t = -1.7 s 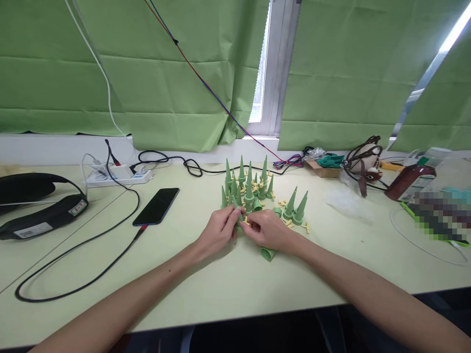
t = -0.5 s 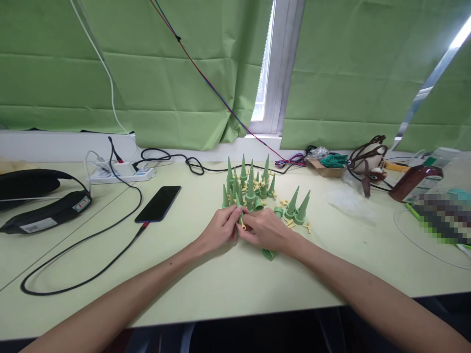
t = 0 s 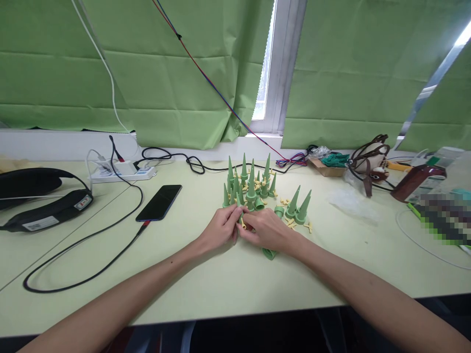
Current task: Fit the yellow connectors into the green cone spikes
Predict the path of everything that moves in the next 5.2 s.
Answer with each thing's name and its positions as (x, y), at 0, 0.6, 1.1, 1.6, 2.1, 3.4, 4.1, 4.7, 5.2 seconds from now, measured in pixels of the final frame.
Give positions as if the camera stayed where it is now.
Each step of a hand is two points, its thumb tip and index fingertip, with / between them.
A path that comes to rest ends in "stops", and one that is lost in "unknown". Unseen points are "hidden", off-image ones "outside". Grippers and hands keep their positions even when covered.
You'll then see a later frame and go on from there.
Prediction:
yellow connector valve: (243, 224) (244, 223) (242, 220) (243, 212) (243, 210) hidden hidden hidden hidden
small yellow connector plug: hidden hidden hidden hidden hidden hidden (253, 217) (247, 208) (245, 212)
left hand: (244, 207)/(251, 216) (243, 205)/(251, 214) (241, 202)/(248, 208) (243, 205)/(239, 215) (245, 210)/(242, 212) (242, 213)/(243, 213) (247, 222)/(248, 227) (241, 211)/(240, 221) (240, 212)/(240, 222)
right hand: (241, 224)/(250, 232) (240, 224)/(252, 232) (240, 225)/(253, 235) (247, 220)/(264, 229) (256, 205)/(270, 218) (259, 217)/(254, 220) (257, 215)/(260, 220) (252, 210)/(250, 211) (248, 216)/(245, 213)

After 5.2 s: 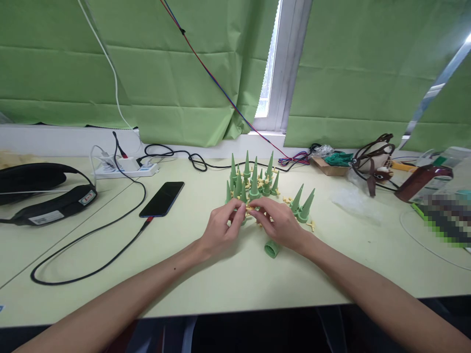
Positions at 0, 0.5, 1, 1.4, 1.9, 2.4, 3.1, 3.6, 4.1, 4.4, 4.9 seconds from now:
green cone spike: (241, 216) (241, 214) (242, 211) (243, 212) (238, 205) (237, 205) (238, 208) (239, 212) (242, 216) stops
yellow connector valve: hidden (246, 206) (247, 207) (250, 214) (247, 203) (248, 203) (250, 204) (251, 206) (252, 211) (254, 213) (252, 208)
small yellow connector plug: (249, 209) (252, 199) (254, 197) (254, 197) (255, 198) (253, 200) (254, 203) stops
left hand: (244, 208)/(244, 219) (239, 200)/(235, 215) (250, 209)/(240, 214) (251, 216)/(239, 225) (247, 208)/(245, 206) (246, 208)/(245, 207) (248, 210)/(250, 204) (248, 212)/(251, 207) (251, 216)/(254, 211) (251, 218)/(254, 216) (250, 215)/(252, 210)
right hand: (253, 213)/(249, 210) (260, 203)/(254, 202) (260, 200)/(256, 200) (261, 199)/(257, 200) (262, 199)/(257, 201) (259, 201)/(254, 203) (258, 203)/(251, 204) (257, 203)/(255, 208) (256, 202)/(267, 217) (257, 201)/(271, 220) (255, 206)/(253, 210)

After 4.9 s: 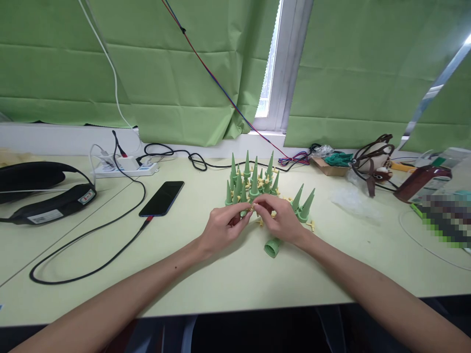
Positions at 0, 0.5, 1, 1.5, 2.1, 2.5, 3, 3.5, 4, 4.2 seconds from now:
green cone spike: (243, 214) (244, 215) (242, 211) (244, 216) (244, 216) (244, 220) (244, 221) (242, 216) (242, 224) (242, 225)
left hand: (250, 214)/(252, 209) (251, 216)/(254, 211) (249, 212)/(250, 208) (252, 216)/(255, 213) (251, 215)/(254, 212) (251, 218)/(256, 215) (250, 218)/(256, 217) (252, 217)/(257, 209) (252, 220)/(254, 220) (252, 220)/(252, 224)
right hand: (255, 206)/(253, 210) (254, 204)/(262, 216) (256, 204)/(253, 206) (256, 202)/(266, 218) (256, 205)/(259, 215) (255, 204)/(266, 218) stops

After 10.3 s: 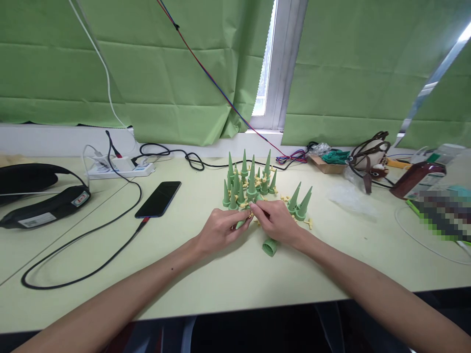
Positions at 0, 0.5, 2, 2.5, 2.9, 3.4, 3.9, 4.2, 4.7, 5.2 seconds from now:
green cone spike: (241, 224) (241, 225) (240, 220) (241, 221) (242, 216) (242, 218) (241, 212) (236, 206) stops
yellow connector valve: (251, 217) (251, 217) (250, 216) (250, 217) (247, 212) (246, 211) (245, 205) stops
left hand: (249, 220)/(251, 222) (249, 220)/(249, 225) (250, 220)/(252, 219) (249, 221)/(252, 223) (248, 217)/(243, 226) (244, 222)/(247, 225) (244, 215)/(243, 221) (240, 210)/(233, 218) (242, 208)/(236, 213) (241, 208)/(237, 203)
right hand: (252, 206)/(265, 219) (252, 206)/(265, 221) (250, 207)/(261, 221) (249, 207)/(261, 223) (254, 198)/(264, 215) (245, 215)/(244, 215) (248, 209)/(247, 206) (253, 204)/(251, 204) (254, 205)/(251, 207) (253, 204)/(251, 208)

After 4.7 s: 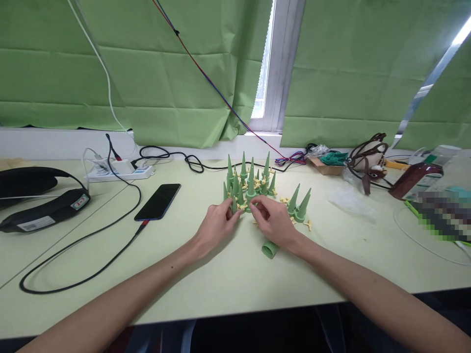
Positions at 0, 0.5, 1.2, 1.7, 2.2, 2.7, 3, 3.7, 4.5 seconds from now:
green cone spike: (293, 202) (293, 202) (293, 202) (293, 202) (294, 205) (294, 205) (289, 193) (245, 217) (247, 212)
left hand: (242, 211)/(236, 216) (240, 210)/(236, 205) (258, 239)/(253, 241) (264, 245)/(248, 246) (263, 239)/(249, 248) (261, 236)/(247, 249) (256, 228)/(246, 242) (250, 223)/(239, 231) (253, 215)/(242, 226)
right hand: (253, 207)/(250, 209) (252, 206)/(250, 210) (267, 194)/(272, 202) (294, 188)/(290, 188) (299, 191)/(290, 192) (296, 188)/(288, 192) (300, 178)/(289, 185) (256, 201)/(249, 202) (258, 225)/(262, 223)

